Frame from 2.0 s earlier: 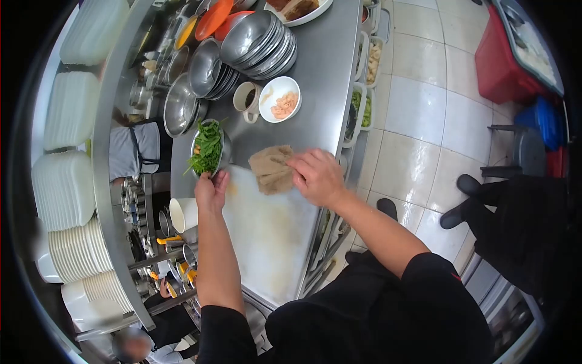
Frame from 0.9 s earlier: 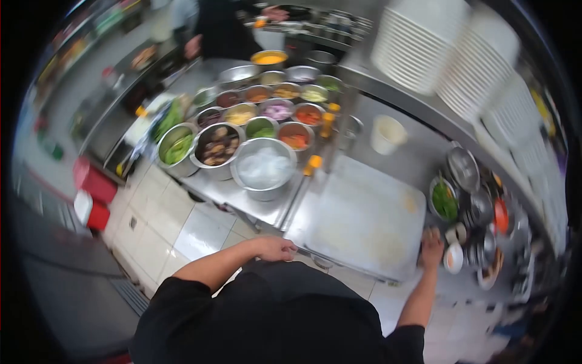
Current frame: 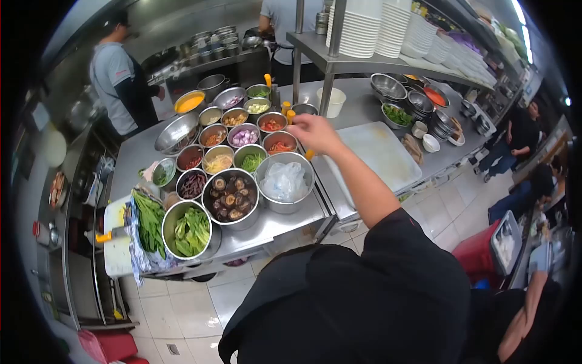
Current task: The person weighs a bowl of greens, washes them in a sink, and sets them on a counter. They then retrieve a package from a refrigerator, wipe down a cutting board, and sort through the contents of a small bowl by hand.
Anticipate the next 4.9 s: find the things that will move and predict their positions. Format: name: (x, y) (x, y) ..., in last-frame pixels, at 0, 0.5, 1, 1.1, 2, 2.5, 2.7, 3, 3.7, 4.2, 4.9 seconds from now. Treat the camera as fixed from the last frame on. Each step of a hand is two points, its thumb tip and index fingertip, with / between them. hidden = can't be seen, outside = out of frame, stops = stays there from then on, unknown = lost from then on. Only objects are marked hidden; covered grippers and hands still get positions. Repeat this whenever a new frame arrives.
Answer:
small steel bowl of chopped greens: (397, 116) (397, 116) (397, 117) (397, 116) (196, 147) (139, 150) (144, 147) stops
steel colander nested in a bowl: (388, 87) (388, 87) (388, 87) (388, 87) (388, 87) (388, 87) (388, 87) (388, 87) (401, 107) (396, 108) (341, 152)
left hand: (233, 326)/(234, 325) (220, 333)/(224, 335) (178, 301)/(178, 306) (181, 294)/(181, 300) (205, 323)/(209, 323) (202, 341)/(208, 343) (204, 337)/(210, 340) (196, 316)/(200, 318) (200, 179)/(196, 182) (201, 177)/(198, 180) (190, 331)/(193, 331)
right hand: (294, 130)/(299, 125) (395, 120)/(392, 124) (399, 125)/(398, 127) (400, 125)/(399, 127) (212, 138)/(208, 139) (144, 155)/(145, 154) (141, 161)/(143, 162) (158, 174)/(161, 176) (395, 96)/(392, 108) (392, 104)/(390, 106) (373, 172)/(371, 172)

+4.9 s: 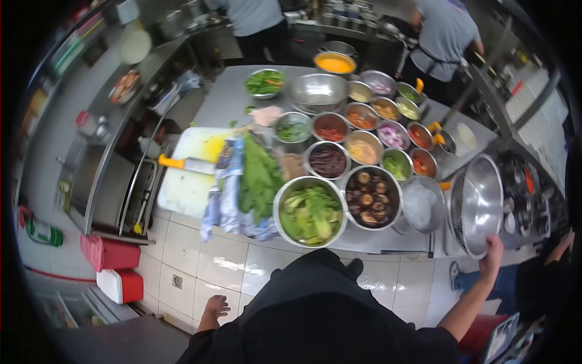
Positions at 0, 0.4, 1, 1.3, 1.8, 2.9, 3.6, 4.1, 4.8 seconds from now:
steel colander nested in a bowl: (478, 206) (259, 83) (219, 88) (219, 88) (219, 88) (156, 100) (214, 82) (221, 84) (221, 84)
small pink rag: (266, 116) (266, 116) (266, 116) (266, 116) (267, 114) (253, 125) (217, 114) stops
leafy greens in newspaper and brown paper: (247, 185) (247, 185) (247, 185) (247, 185) (247, 185) (247, 185) (247, 185) (247, 185) (261, 168)
left hand: (224, 297)/(226, 298) (185, 266)/(185, 265) (156, 275)/(156, 274) (133, 194)/(134, 190) (188, 99)/(190, 102) (145, 108)/(149, 108) (195, 86)/(201, 90) (184, 142)/(193, 140) (238, 153)/(254, 147)
right hand: (490, 235)/(487, 234) (299, 99)/(294, 98) (230, 97)/(232, 99) (239, 93)/(248, 97) (252, 112)/(270, 110) (239, 119)/(245, 118) (202, 114)/(210, 111) (203, 182)/(213, 179) (241, 179)/(249, 161)

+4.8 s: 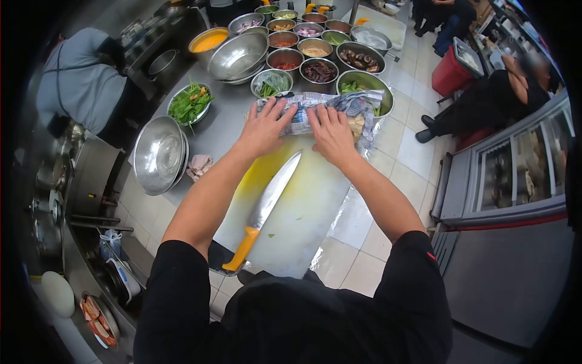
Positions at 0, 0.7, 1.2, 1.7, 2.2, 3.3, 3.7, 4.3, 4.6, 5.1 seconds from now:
leafy greens in newspaper and brown paper: (314, 115) (317, 145) (310, 141) (307, 132) (286, 139) (221, 273) (242, 309) (276, 278) (239, 281) outside
left hand: (280, 138)/(294, 108) (301, 137)/(303, 122) (304, 127)/(304, 124) (277, 126)/(276, 120) (253, 162)/(247, 153) (178, 322)/(174, 310) (186, 294)/(196, 292) (269, 323)/(261, 314) outside unknown
right hand: (319, 137)/(313, 112) (305, 171)/(317, 148) (305, 163)/(320, 130) (303, 153)/(319, 131) (269, 182)/(302, 146) (226, 305)/(222, 301) (244, 328)/(226, 320) (293, 324)/(291, 283) (268, 300)/(252, 284) outside

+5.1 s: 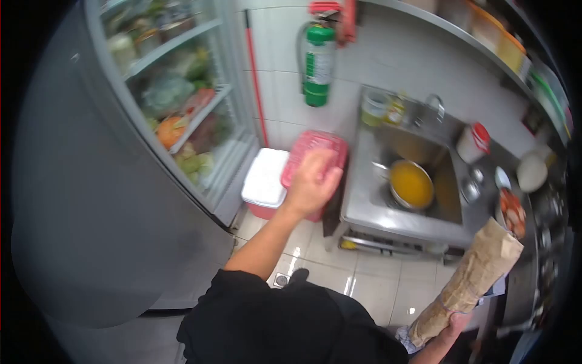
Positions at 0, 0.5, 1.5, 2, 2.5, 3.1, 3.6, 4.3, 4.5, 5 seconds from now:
leafy greens in newspaper and brown paper: (466, 284) (312, 156) (167, 96) (146, 26) (134, 32) (115, 42) hidden hidden hidden hidden
glass refrigerator door: (173, 96) (173, 91) (224, 34) (224, 34) (224, 34) (224, 34) (222, 50) hidden hidden hidden
left hand: (333, 175)/(329, 159) (143, 101)/(118, 107) (184, 123)/(175, 101) (182, 140)/(178, 130) (176, 132)/(175, 130) (178, 143)/(180, 141) (194, 183)/(192, 188) (343, 318)/(347, 311) outside outside
right hand: (453, 319)/(466, 295) (323, 187)/(331, 165) (171, 116)/(181, 101) (131, 30)/(139, 21) (120, 37)/(118, 31) (131, 45)/(134, 33) (207, 83)/(248, 67) outside outside unknown

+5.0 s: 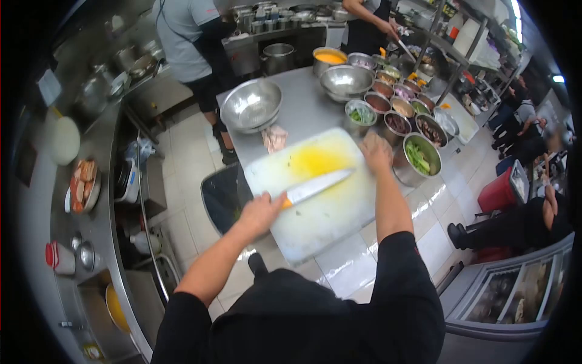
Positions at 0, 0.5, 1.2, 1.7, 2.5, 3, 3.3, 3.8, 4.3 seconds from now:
knife with yellow handle: (305, 191) (239, 196) (167, 200) (167, 189) (172, 208) (180, 213) (189, 203) (181, 223) (185, 218)
brown cloth: (374, 146) (339, 181) (318, 150) (208, 184) (238, 185) (354, 173) (206, 218) (195, 147) (175, 209)
left hand: (273, 215)/(281, 196) (200, 212)/(205, 197) (149, 228)/(149, 218) (153, 214)/(153, 203) (162, 227)/(162, 220) (168, 233)/(169, 228) (175, 225)/(177, 219) (162, 241)/(165, 235) (169, 244)/(161, 241)
right hand: (364, 146)/(379, 137) (341, 192)/(352, 176) (309, 158)/(327, 146) (220, 193)/(225, 177) (239, 192)/(250, 189) (338, 176)/(348, 170) (213, 219)/(212, 204) (193, 155)/(188, 143) (174, 206)/(172, 197)

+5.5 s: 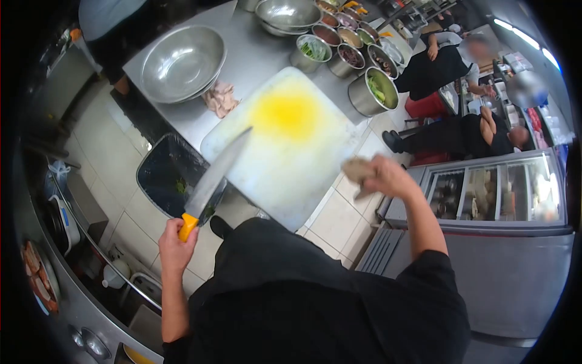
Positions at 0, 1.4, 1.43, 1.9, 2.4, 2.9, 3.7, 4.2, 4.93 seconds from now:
knife with yellow handle: (212, 184) (313, 119) (313, 119) (313, 119) (313, 119) (313, 119) (313, 119) (313, 119) hidden
brown cloth: (360, 173) (348, 82) (348, 82) (348, 82) hidden hidden hidden hidden hidden
left hand: (195, 229)/(181, 223) (358, 61)/(348, 55) (360, 57)/(351, 51) (400, 47)/(395, 40) (431, 57)/(425, 50) (430, 42)/(425, 36) (420, 28)/(417, 27) (398, 23)/(393, 21) outside
right hand: (365, 184)/(359, 169) (389, 190)/(393, 194) (389, 196)/(392, 201) (385, 189)/(384, 191) (418, 130)/(415, 132) (413, 134)/(412, 139) (403, 128)/(400, 127) (404, 125)/(402, 127) (412, 110)/(412, 113)

